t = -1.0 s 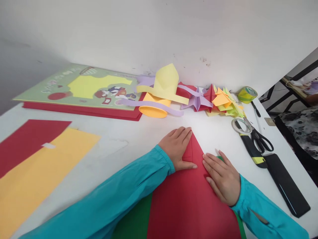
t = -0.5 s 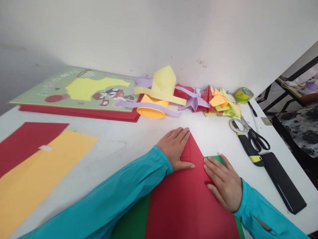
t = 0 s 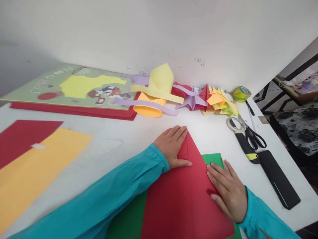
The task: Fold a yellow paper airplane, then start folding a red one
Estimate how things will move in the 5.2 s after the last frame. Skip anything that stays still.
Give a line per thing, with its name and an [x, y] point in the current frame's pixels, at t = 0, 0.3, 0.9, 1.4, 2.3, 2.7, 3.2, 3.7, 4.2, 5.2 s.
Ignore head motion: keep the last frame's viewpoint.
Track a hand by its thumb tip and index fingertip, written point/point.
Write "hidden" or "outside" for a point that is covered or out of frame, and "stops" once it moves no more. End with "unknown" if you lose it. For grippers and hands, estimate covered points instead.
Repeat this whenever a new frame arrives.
red paper sheet with a pointed fold: [186, 197] [185, 198] [185, 200] [186, 201] [189, 192] stops
right hand: [212, 190]/[205, 174] [216, 196]/[209, 179] [226, 217]/[219, 197] [233, 231]/[224, 206] [193, 135]/[187, 129] [193, 134]/[186, 127] [192, 134]/[186, 127] [194, 135]/[187, 129] [191, 134]/[185, 129] [190, 135]/[186, 130]

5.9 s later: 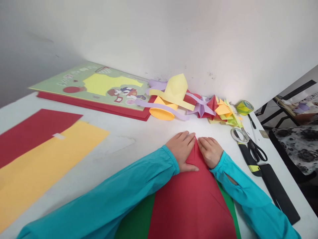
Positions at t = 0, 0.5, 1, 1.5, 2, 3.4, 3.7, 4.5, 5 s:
red paper sheet with a pointed fold: [193, 200] [192, 201] [192, 203] [192, 203] [191, 205] [191, 205] [181, 183] stops
right hand: [199, 148]/[195, 141] [204, 155]/[198, 150] [209, 164]/[203, 158] [214, 173]/[207, 166] [220, 186]/[211, 178] [227, 200]/[222, 201] [220, 183]/[216, 183] [223, 192]/[218, 192] [208, 146]/[199, 142]

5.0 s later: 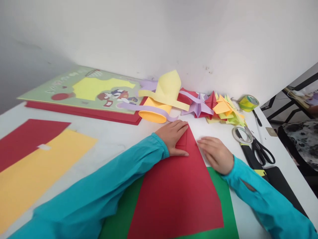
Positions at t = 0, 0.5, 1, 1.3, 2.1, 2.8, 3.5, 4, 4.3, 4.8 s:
right hand: [205, 150]/[195, 145] [192, 129]/[184, 127] [192, 129]/[183, 127] [194, 129]/[185, 126] [195, 131]/[185, 128] [197, 138]/[186, 134] [200, 145]/[188, 139] [194, 145]/[192, 138] [194, 147]/[192, 140] [196, 153]/[195, 145]

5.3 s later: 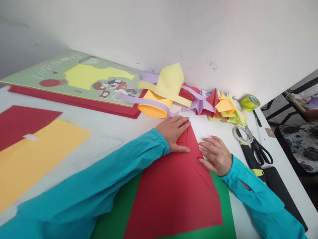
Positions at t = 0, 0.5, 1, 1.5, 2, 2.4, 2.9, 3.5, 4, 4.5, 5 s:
red paper sheet with a pointed fold: [177, 187] [177, 187] [177, 187] [177, 187] [177, 187] [177, 187] [176, 187] [176, 186] [180, 182] [186, 183] [196, 186]
left hand: [189, 152]/[190, 123] [189, 152]/[190, 123] [188, 151]/[189, 123] [189, 151]/[190, 123] [188, 151]/[190, 123] [188, 151]/[190, 123] [188, 150]/[190, 123] [188, 152]/[189, 123] [183, 135]/[187, 126] [184, 136]/[182, 123] [198, 141]/[190, 137]
right hand: [199, 159]/[198, 152] [208, 167]/[202, 161] [213, 173]/[204, 168] [218, 186]/[208, 180] [221, 195]/[210, 187] [224, 199]/[216, 202] [227, 206]/[221, 210] [214, 164]/[207, 156] [190, 137]/[187, 126] [191, 139]/[192, 127] [198, 130]/[190, 133]

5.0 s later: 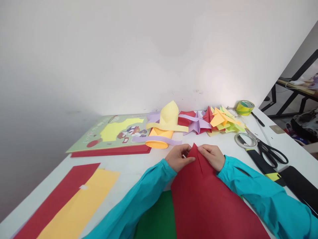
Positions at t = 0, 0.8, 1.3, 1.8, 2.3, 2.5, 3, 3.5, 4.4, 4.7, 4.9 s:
red paper sheet with a pointed fold: [209, 203] [207, 207] [205, 207] [205, 207] [201, 206] [197, 205] [194, 203] [200, 205] [200, 208] [202, 207] [203, 208]
left hand: [200, 158]/[194, 156] [199, 150]/[195, 156] [198, 151]/[194, 156] [197, 151]/[192, 158] [193, 146]/[187, 153] [195, 149]/[188, 154] [186, 140]/[177, 149] [196, 150]/[192, 155] [186, 166]/[187, 159] [189, 173]/[188, 166] [201, 181]/[194, 162]
right hand: [198, 148]/[194, 152] [196, 153]/[195, 161] [196, 155]/[196, 161] [195, 155]/[202, 164] [194, 156]/[205, 165] [193, 159]/[203, 167] [192, 161]/[206, 167] [195, 154]/[199, 164] [196, 161]/[192, 156] [197, 159]/[192, 157] [197, 158]/[193, 157]

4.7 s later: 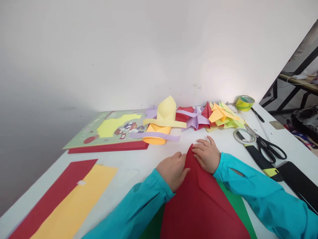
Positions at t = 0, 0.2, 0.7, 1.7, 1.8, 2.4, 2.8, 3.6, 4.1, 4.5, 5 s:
red paper sheet with a pointed fold: [200, 202] [201, 202] [207, 202] [205, 206] [206, 206] [206, 207] [206, 208] [206, 209] [207, 211] [206, 210] [209, 213]
left hand: [187, 169]/[186, 162] [199, 176]/[192, 158] [199, 172]/[195, 150] [205, 176]/[194, 151] [206, 177]/[195, 152] [205, 175]/[196, 152] [205, 176]/[196, 154] [195, 166]/[196, 153] [198, 166]/[194, 150] [200, 170]/[193, 150] [208, 180]/[198, 154]
right hand: [195, 155]/[190, 153] [195, 154]/[191, 153] [195, 154]/[191, 153] [196, 154]/[191, 149] [195, 154]/[191, 147] [195, 152]/[192, 144] stops

